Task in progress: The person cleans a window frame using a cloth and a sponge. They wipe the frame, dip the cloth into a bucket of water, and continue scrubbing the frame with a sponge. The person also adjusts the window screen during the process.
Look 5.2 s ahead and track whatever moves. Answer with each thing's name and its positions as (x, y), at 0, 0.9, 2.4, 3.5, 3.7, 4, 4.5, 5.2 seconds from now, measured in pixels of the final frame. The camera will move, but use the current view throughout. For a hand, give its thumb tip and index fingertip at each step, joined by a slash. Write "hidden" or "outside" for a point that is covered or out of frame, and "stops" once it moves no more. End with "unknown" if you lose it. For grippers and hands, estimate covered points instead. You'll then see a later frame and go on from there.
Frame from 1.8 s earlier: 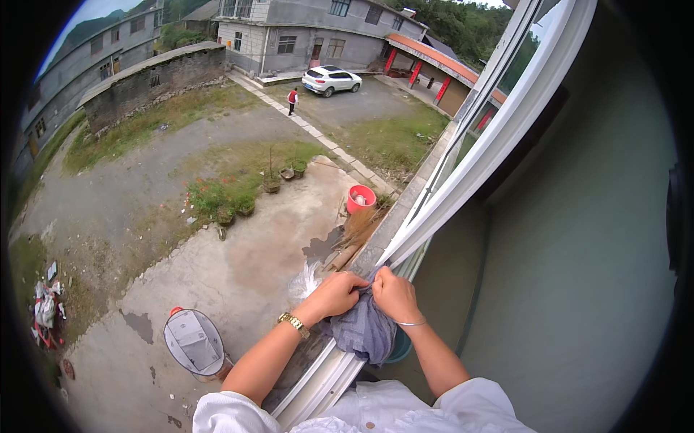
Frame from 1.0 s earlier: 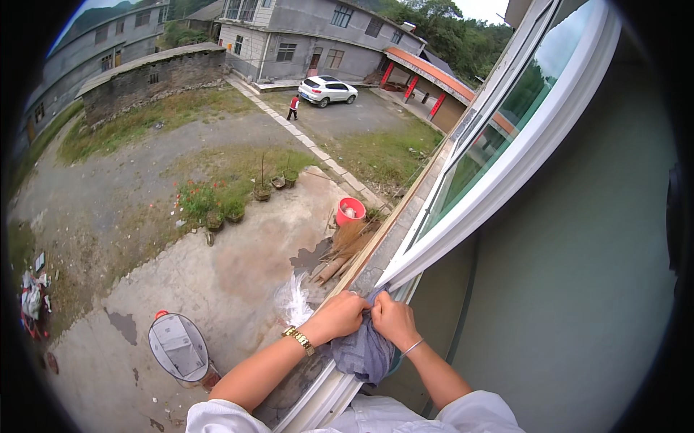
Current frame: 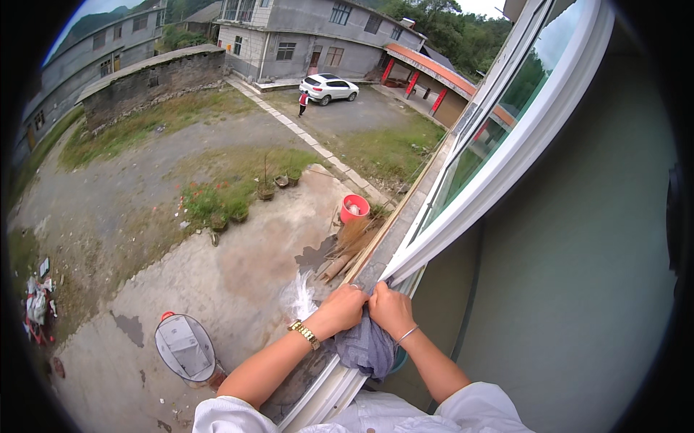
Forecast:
grey-purple cloth: (365, 344) (366, 342) (358, 353) (383, 347) (407, 333) (410, 316) (418, 271) (396, 337)
small black-handled screwdriver: hidden hidden hidden (407, 305) (428, 301) (426, 289) hidden hidden
left hand: (357, 306)/(364, 304) (356, 309)/(364, 307) (349, 335)/(362, 330) (382, 337)/(390, 314) (403, 339)/(414, 317) (409, 330)/(422, 310) (422, 292)/(433, 273) (416, 291)/(424, 275)
right hand: (373, 294)/(378, 296) (378, 294)/(379, 296) (372, 323)/(373, 324) (403, 304)/(406, 296) (425, 305)/(430, 294) (421, 286)/(419, 282) (423, 246)/(426, 247) (421, 246)/(424, 245)

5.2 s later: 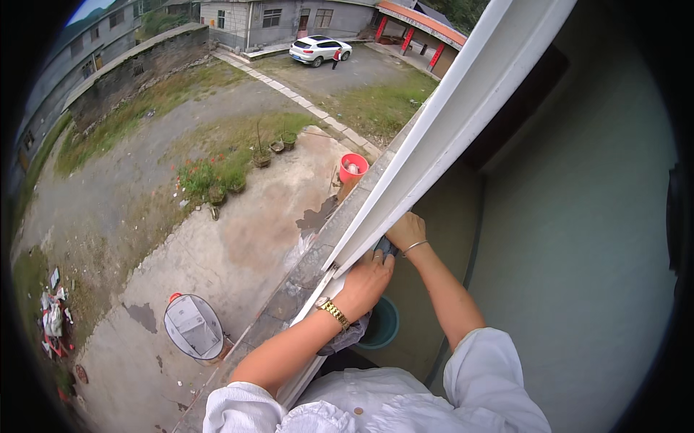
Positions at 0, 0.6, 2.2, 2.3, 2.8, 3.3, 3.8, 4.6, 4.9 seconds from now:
grey-purple cloth: (356, 325) (339, 340) (254, 344) (255, 337) (301, 311) (295, 320) (292, 315) (298, 305) (287, 303)
small black-handled screwdriver: hidden hidden (387, 301) (382, 310) (390, 307) (387, 314) (371, 332) hidden hidden
left hand: (375, 275)/(386, 255) (330, 390)/(347, 381) (320, 344)/(321, 311) (321, 338)/(326, 301) (315, 306)/(327, 288) (333, 383)/(335, 372) (326, 367)/(322, 362) (348, 339)/(343, 334) (354, 299)/(349, 294)
right hand: (388, 218)/(394, 216) (347, 324)/(349, 325) (392, 307)/(387, 301) (388, 314)/(383, 306) (391, 314)/(393, 305) (384, 317)/(386, 309) (371, 332)/(372, 328) (391, 301)/(396, 305) (393, 247)/(397, 245)

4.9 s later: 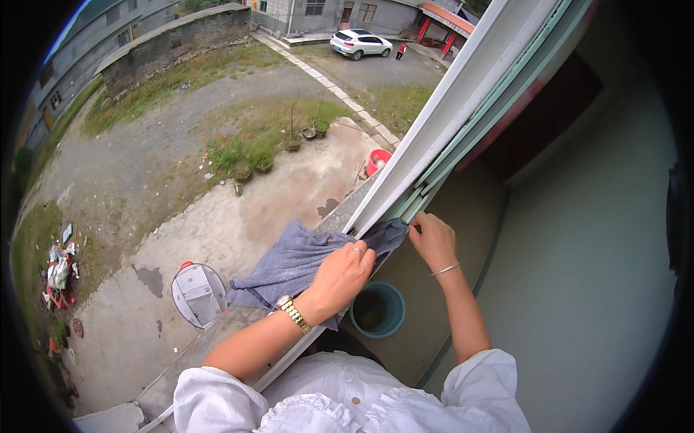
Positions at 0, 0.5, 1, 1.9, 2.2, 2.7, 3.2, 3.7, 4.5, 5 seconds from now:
grey-purple cloth: (304, 263) (307, 261) (325, 262) (321, 261) (317, 271) (289, 304) (328, 272) (323, 267) (187, 343) (253, 398)
small black-handled screwdriver: hidden (411, 223) hidden hidden (389, 246) (361, 292) (391, 252) (414, 219) (236, 361) (387, 334)
left hand: (369, 267)/(365, 261) (356, 287)/(360, 280) (422, 253)/(426, 244) (377, 272)/(381, 265) (338, 310)/(347, 304) (306, 348)/(320, 343) (405, 256)/(407, 245) (358, 281)/(368, 269) (154, 321)/(152, 312) (168, 391)/(144, 373)
right hand: (413, 226)/(418, 225) (399, 221)/(404, 222) (410, 200)/(418, 201) (402, 208)/(413, 211) (378, 242)/(385, 244) (351, 288)/(357, 287) (422, 196)/(421, 188) (403, 215)/(411, 217) (218, 364)/(217, 368) (370, 333)/(357, 307)

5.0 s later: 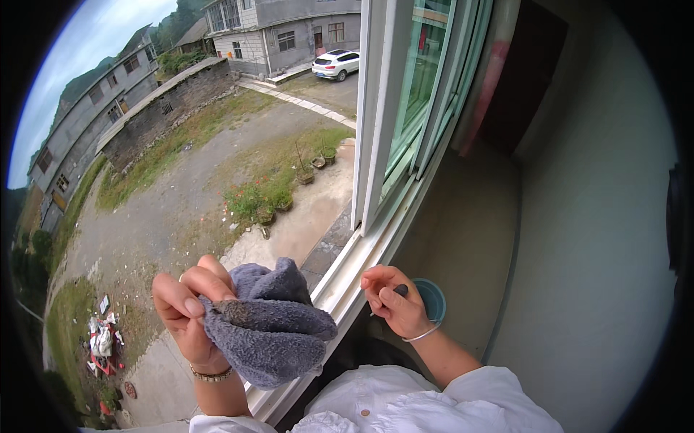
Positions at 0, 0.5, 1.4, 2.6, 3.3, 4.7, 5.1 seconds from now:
grey-purple cloth: (269, 323) (457, 282) (483, 252) (505, 230) (502, 261) (502, 257) (499, 253)
white-framed sliding window pane: (399, 97) (399, 97) (347, 104) (338, 139) stops
white-framed sliding window pane with black latch: (450, 81) (450, 81) (450, 81) (450, 81) (424, 70) (404, 76) (386, 52)
left hand: (205, 314)/(189, 309) (366, 198)/(337, 158) (290, 237)/(230, 226) unknown
right hand: (380, 292)/(366, 275) (442, 271)/(438, 249) (470, 236)/(474, 219) (477, 225)/(479, 208) (480, 258)/(485, 241) (484, 256)/(485, 233) (489, 252)/(483, 228)

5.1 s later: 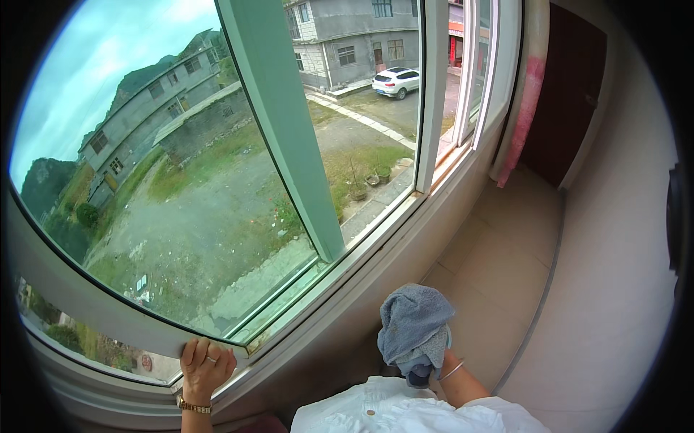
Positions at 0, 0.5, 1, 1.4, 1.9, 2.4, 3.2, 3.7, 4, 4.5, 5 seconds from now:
grey-purple cloth: (415, 329) (397, 331) (442, 321) (471, 313) (501, 303) (496, 250) (469, 222) (474, 210) (471, 206) (471, 199) (469, 207)
small black-handled screwdriver: hidden hidden hidden hidden (518, 304) (510, 248) (463, 199) (461, 196) (461, 191) (461, 201) (459, 201)
white-framed sliding window pane with black latch: (239, 162) (224, 204) (235, 217) (305, 230) stops
left hand: (227, 350)/(220, 353) (173, 380)/(174, 387) (175, 370)/(172, 371) (450, 361)/(423, 330) (492, 308)/(493, 303) (489, 238)/(491, 240) (479, 222)/(471, 217) (485, 211)/(475, 207) (482, 206)/(473, 203) (480, 200)/(472, 197) (478, 208)/(470, 206)
right hand: (400, 326)/(406, 300) (382, 328)/(384, 304) unknown

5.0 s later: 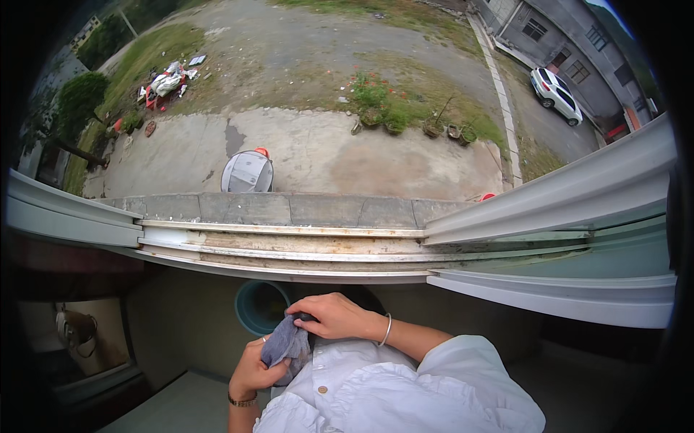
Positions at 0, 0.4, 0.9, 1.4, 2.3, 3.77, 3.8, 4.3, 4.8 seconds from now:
grey-purple cloth: (286, 344) (282, 340) (270, 347) (253, 355) (249, 350) (222, 357) (223, 357) (253, 317) (247, 305)
small black-handled screwdriver: (305, 316) (299, 324) (420, 237) (421, 225) (370, 162) (247, 314) (247, 315) (254, 323) (271, 333)
left hand: (287, 361)/(290, 344) (283, 354)/(279, 346) (264, 364)/(263, 356) (244, 371)/(244, 363) (240, 373)/(245, 362) (201, 364)/(199, 352) (203, 362)/(201, 351) (242, 323)/(241, 322) (278, 344)/(277, 344)
right hand: (299, 323)/(289, 309) (292, 326)/(286, 317) (429, 244)/(429, 246) (432, 225)/(432, 228) (371, 163)/(374, 156) (235, 313)/(237, 308) (235, 315)/(237, 311) (249, 328)/(252, 324) (272, 333)/(273, 334)

